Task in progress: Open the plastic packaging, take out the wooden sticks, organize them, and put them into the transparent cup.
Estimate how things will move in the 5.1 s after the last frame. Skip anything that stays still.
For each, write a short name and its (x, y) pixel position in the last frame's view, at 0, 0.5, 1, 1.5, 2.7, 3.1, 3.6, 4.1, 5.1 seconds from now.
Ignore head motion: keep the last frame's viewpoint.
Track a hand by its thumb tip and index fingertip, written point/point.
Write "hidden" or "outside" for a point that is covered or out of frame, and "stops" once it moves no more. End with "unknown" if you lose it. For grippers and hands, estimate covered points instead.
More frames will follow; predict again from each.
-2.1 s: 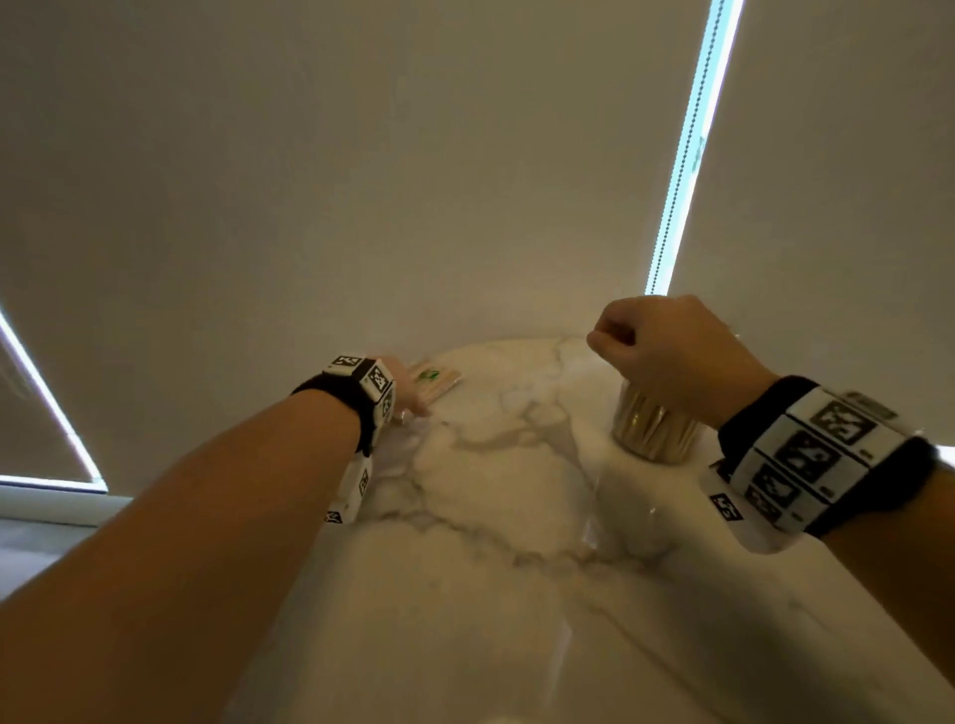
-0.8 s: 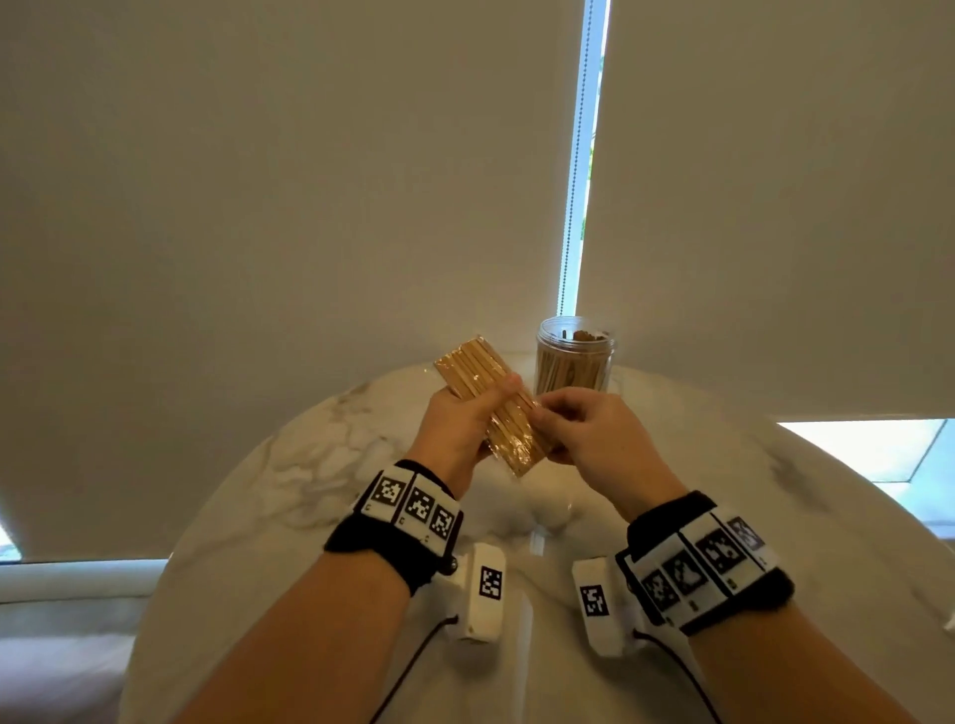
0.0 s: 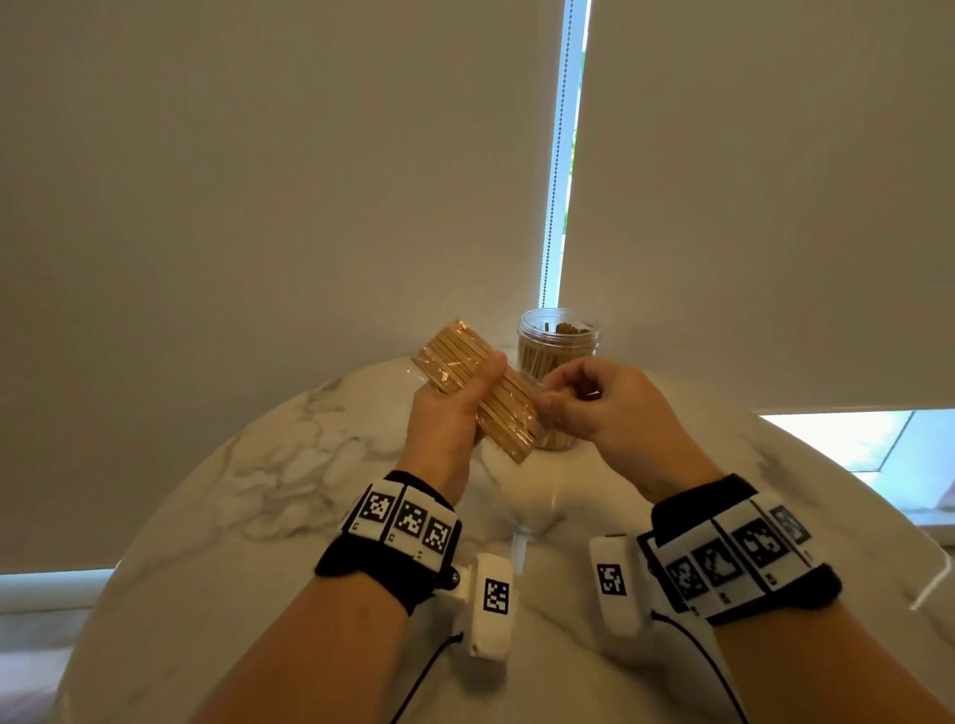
clear plastic packaging: (480, 390) (474, 404) (458, 418) (466, 398) (480, 487) (454, 487) (396, 427) (477, 328) (417, 453)
bundle of wooden sticks: (480, 390) (474, 404) (455, 417) (462, 396) (476, 501) (455, 496) (399, 428) (510, 421) (586, 444)
single wooden stick: hidden hidden hidden hidden (575, 408) (518, 457) (558, 409) (549, 488) (628, 418)
left hand: (502, 362)/(502, 365) (490, 373)/(487, 375) (467, 387)/(467, 387) (470, 360)/(472, 355) (556, 473)/(542, 477) (493, 455)/(489, 457) (400, 358)/(407, 374) (498, 288)/(499, 298) (402, 365)/(395, 417)
right hand: (540, 396)/(545, 392) (531, 408)/(536, 405) (535, 430)/(527, 441) (555, 409)/(548, 439) (623, 325)/(598, 305) (513, 421)/(508, 441) (552, 441)/(550, 468) (534, 460)/(505, 449) (620, 452)/(611, 485)

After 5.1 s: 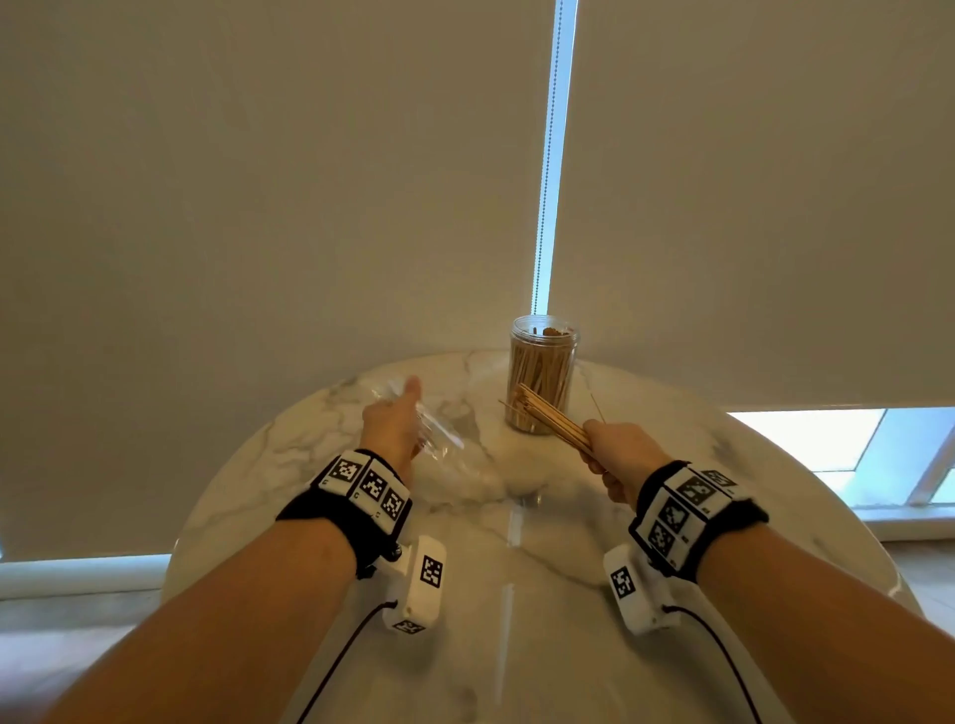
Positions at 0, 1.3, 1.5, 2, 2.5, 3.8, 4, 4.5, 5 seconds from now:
clear plastic packaging: (428, 428) (448, 484) stops
bundle of wooden sticks: (563, 424) (386, 411) (406, 438) (415, 456) (444, 401) (427, 453) (426, 464) (427, 447) (466, 414)
few loose wooden sticks: hidden (447, 478) (447, 478) (472, 481) (484, 393) hidden hidden hidden hidden
single wooden stick: hidden hidden hidden hidden hidden (550, 606) (516, 493) hidden hidden
left hand: (417, 360)/(409, 405) (408, 381)/(406, 398) (435, 419)/(427, 436) (437, 438)/(427, 450) (473, 337)/(470, 373) (449, 408)/(451, 429) (443, 419)/(453, 427) (427, 402)/(448, 407) (487, 387)/(509, 397)
right hand: (589, 430)/(581, 456) (464, 456)/(473, 476) (444, 495)/(475, 488) (518, 518)/(525, 523) (493, 423)/(494, 436) (510, 567)/(527, 573) (501, 468)/(512, 483) (465, 489)/(482, 458) (477, 458)/(471, 444)

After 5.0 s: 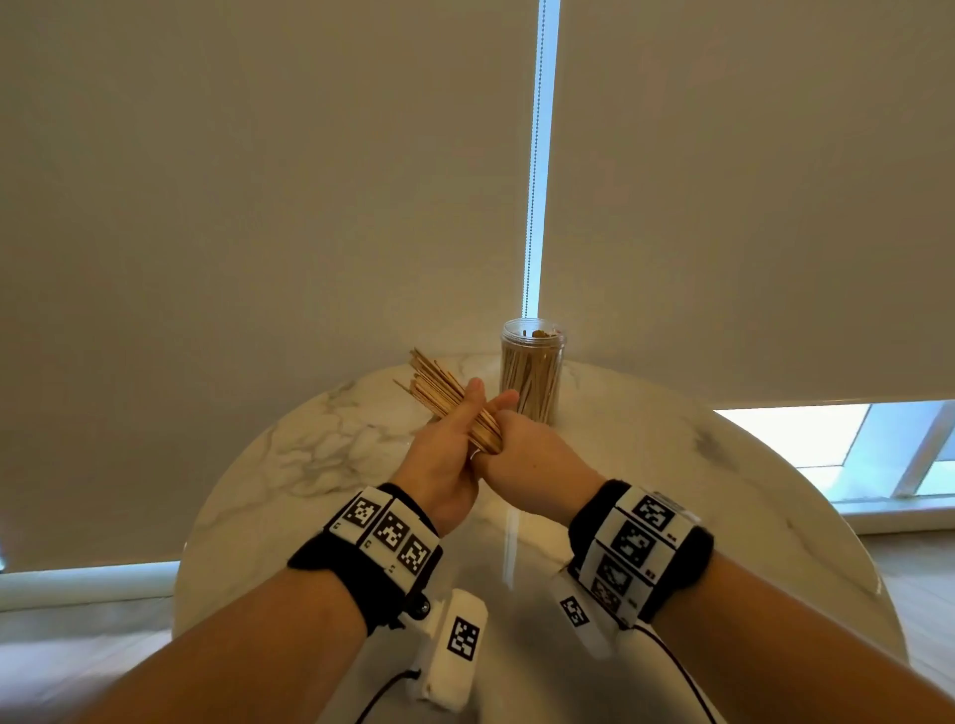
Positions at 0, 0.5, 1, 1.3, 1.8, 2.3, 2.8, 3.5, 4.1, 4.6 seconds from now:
bundle of wooden sticks: (460, 411) (495, 432) (491, 436) (498, 437) (503, 423) (574, 306) (556, 320) (540, 322) stops
left hand: (478, 384)/(499, 394) (398, 340)/(435, 357) (478, 373)/(506, 403) (499, 387)/(479, 420) (473, 376)/(479, 412) (541, 364)/(487, 330) (564, 354)/(505, 318) stops
right hand: (470, 450)/(465, 438) (513, 452)/(522, 462) (506, 443)/(514, 448) (495, 455)/(507, 443) (480, 436)/(521, 442) (561, 290)/(603, 323) (545, 301)/(575, 303) (528, 312)/(555, 301) (520, 324)/(549, 300) (524, 303)/(532, 300)

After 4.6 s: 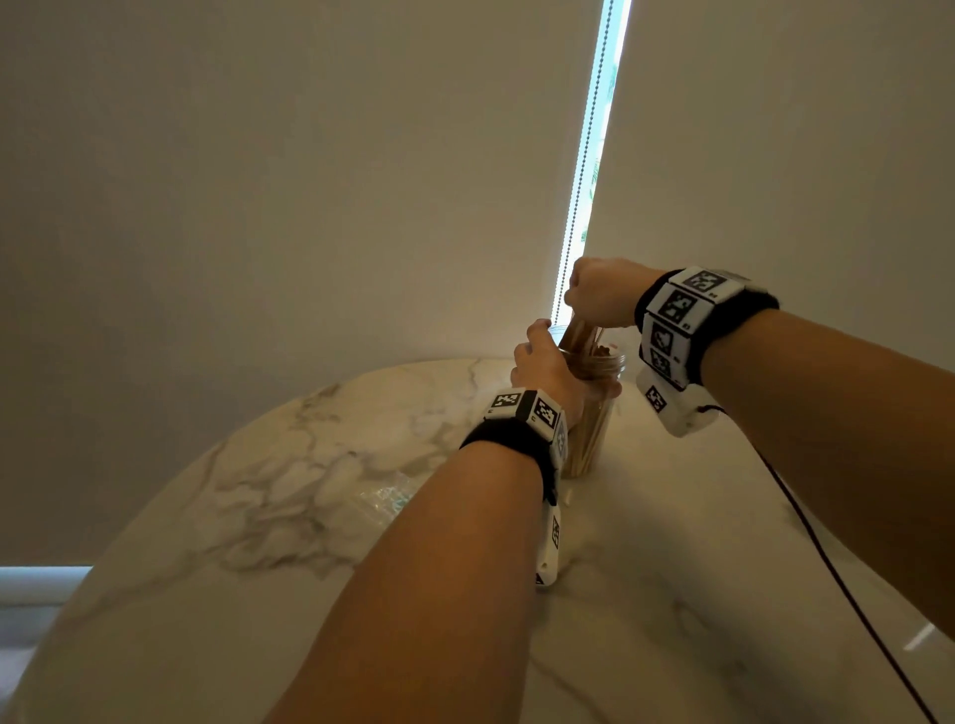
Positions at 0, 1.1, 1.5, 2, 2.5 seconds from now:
bundle of wooden sticks: (582, 336) (583, 356) (582, 362) stops
right hand: (572, 303)/(580, 300) (581, 338)/(573, 336) (568, 343)/(563, 345) (576, 314)/(577, 308) (562, 330)/(555, 328)

